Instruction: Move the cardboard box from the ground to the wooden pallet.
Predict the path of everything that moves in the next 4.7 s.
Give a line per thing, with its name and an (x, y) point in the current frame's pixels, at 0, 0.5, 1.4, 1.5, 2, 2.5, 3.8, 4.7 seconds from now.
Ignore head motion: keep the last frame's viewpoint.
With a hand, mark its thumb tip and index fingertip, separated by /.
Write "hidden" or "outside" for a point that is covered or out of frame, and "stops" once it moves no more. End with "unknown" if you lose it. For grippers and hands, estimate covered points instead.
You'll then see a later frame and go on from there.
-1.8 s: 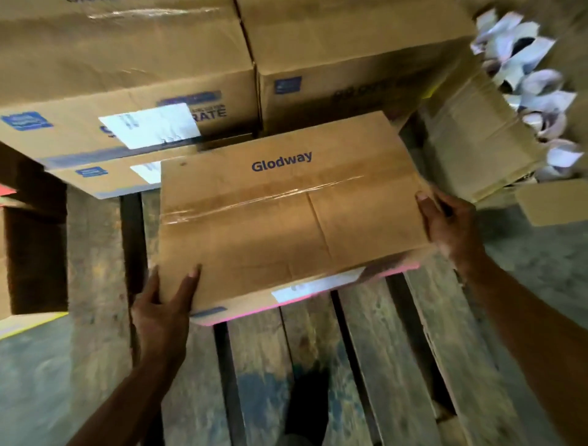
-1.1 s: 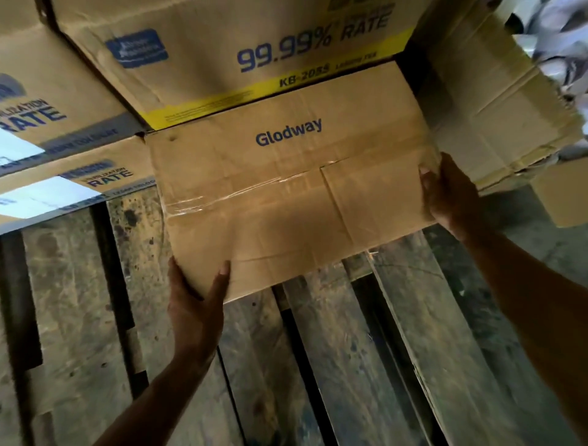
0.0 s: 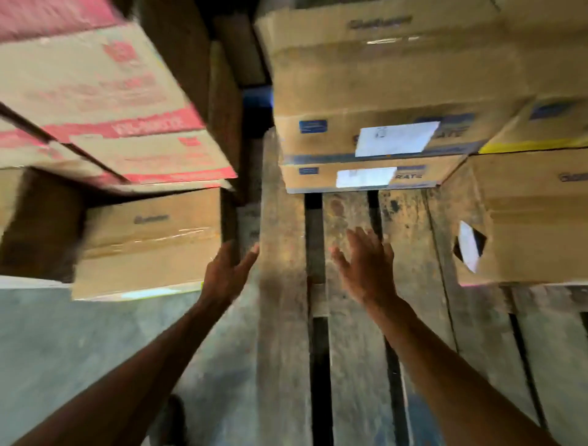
Glodway box with blue-grey stripe: (32, 221) (32, 221) (32, 221) (29, 223) (55, 220) outside (301, 255) (342, 232)
left hand: (256, 245)/(237, 245) outside outside outside outside outside outside (278, 251)/(267, 253)
right hand: (332, 245)/(343, 231) (73, 262)/(103, 250) outside outside outside outside outside/(517, 417) (411, 235)/(428, 219)

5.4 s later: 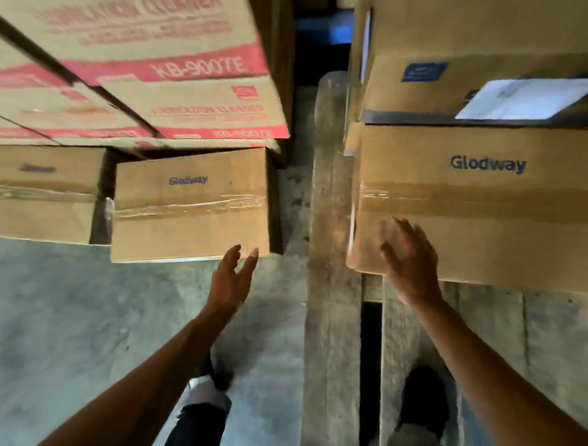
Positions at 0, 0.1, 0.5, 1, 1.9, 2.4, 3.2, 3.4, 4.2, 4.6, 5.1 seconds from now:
Glodway box with yellow stripe: (193, 207) (193, 207) (193, 207) (187, 214) (197, 225) (386, 322) outside outside outside outside outside
left hand: (254, 250)/(242, 245) (185, 252)/(173, 247) (102, 240)/(90, 237) (78, 225)/(79, 227) outside outside outside outside outside outside unknown
right hand: (380, 237)/(389, 221) (294, 233)/(310, 220) (223, 227)/(255, 217) (222, 210)/(241, 210) (321, 210)/(355, 165) outside outside outside outside outside unknown

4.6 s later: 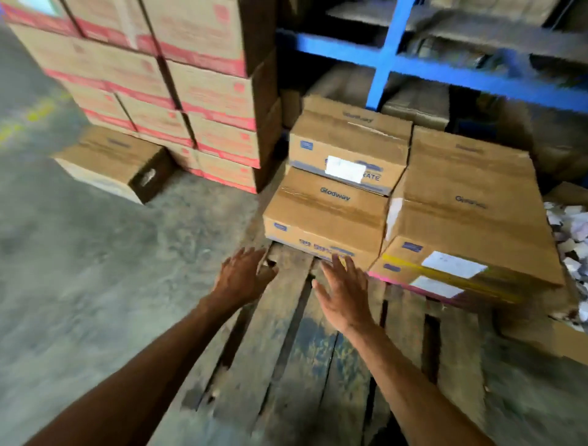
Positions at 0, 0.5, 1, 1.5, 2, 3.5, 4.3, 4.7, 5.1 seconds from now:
Glodway box with blue-grey stripe: (115, 164) (115, 164) (115, 164) (115, 164) (115, 164) (7, 144) outside outside (145, 220)
left hand: (278, 266)/(266, 246) outside outside outside (6, 143)/(9, 140) outside outside outside outside/(25, 134)
right hand: (313, 277)/(320, 259) outside outside outside (62, 155)/(81, 158) outside/(23, 123) outside outside (173, 259)/(233, 252)

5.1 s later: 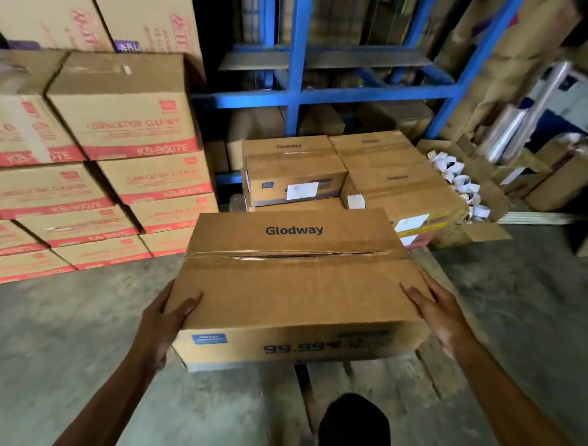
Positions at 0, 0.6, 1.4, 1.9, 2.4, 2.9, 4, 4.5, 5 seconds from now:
Glodway box with blue-grey stripe: (296, 287) (313, 201) (296, 184) stops
red-striped lubrication cleaner box: (126, 104) (126, 104) (126, 104) (126, 104) (126, 104) (137, 90) (138, 99) (149, 153) (383, 301)
left hand: (199, 292)/(185, 275) (274, 212)/(263, 205) (255, 175)/(243, 176) (93, 93)/(84, 98) (68, 71)/(55, 79) (92, 74)/(83, 80) (73, 84)/(69, 82) (53, 125)/(55, 115) (302, 258)/(293, 236)
right hand: (403, 279)/(412, 262) (363, 196)/(369, 187) (314, 179)/(316, 177) (178, 99)/(193, 94) (163, 78)/(173, 82) (170, 75)/(179, 80) (176, 77)/(193, 69) (203, 131)/(232, 117) (507, 329)/(531, 302)

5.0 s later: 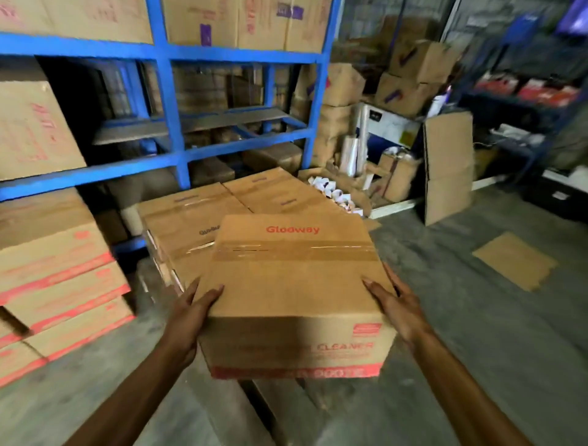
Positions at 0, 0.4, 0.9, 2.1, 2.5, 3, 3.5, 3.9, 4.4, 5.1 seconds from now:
red-striped lubrication cleaner box: (296, 294) (372, 326) (382, 285) (327, 277) (326, 276) (340, 266) stops
left hand: (225, 281)/(214, 270) (337, 298)/(320, 289) (370, 263)/(360, 260) (343, 279)/(331, 275) (344, 281)/(330, 278) (354, 280)/(338, 279) (393, 335)/(359, 337) (241, 435)/outside outside outside
right hand: (365, 277)/(375, 258) (458, 298)/(460, 285) (439, 243)/(438, 236) (367, 257)/(367, 250) (367, 257)/(366, 250) (370, 267)/(366, 263) (395, 317)/(373, 305) (272, 342)/(235, 304) outside outside

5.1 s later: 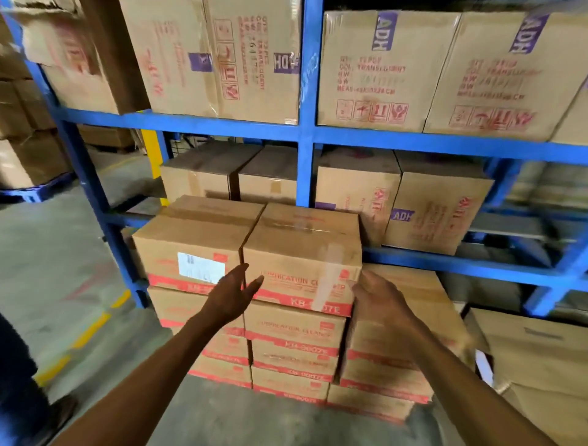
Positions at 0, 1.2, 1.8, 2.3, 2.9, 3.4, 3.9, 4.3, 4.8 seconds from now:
red-striped lubrication cleaner box with pale tape: (303, 257) (319, 262) (318, 268) (331, 322) outside outside outside outside outside
left hand: (262, 278)/(247, 263) (278, 238)/(260, 232) (281, 243)/(267, 235) (256, 313)/(246, 288) outside unknown
right hand: (344, 277)/(347, 277) (357, 248)/(369, 247) (362, 250)/(373, 246) (396, 336)/(417, 322) unknown

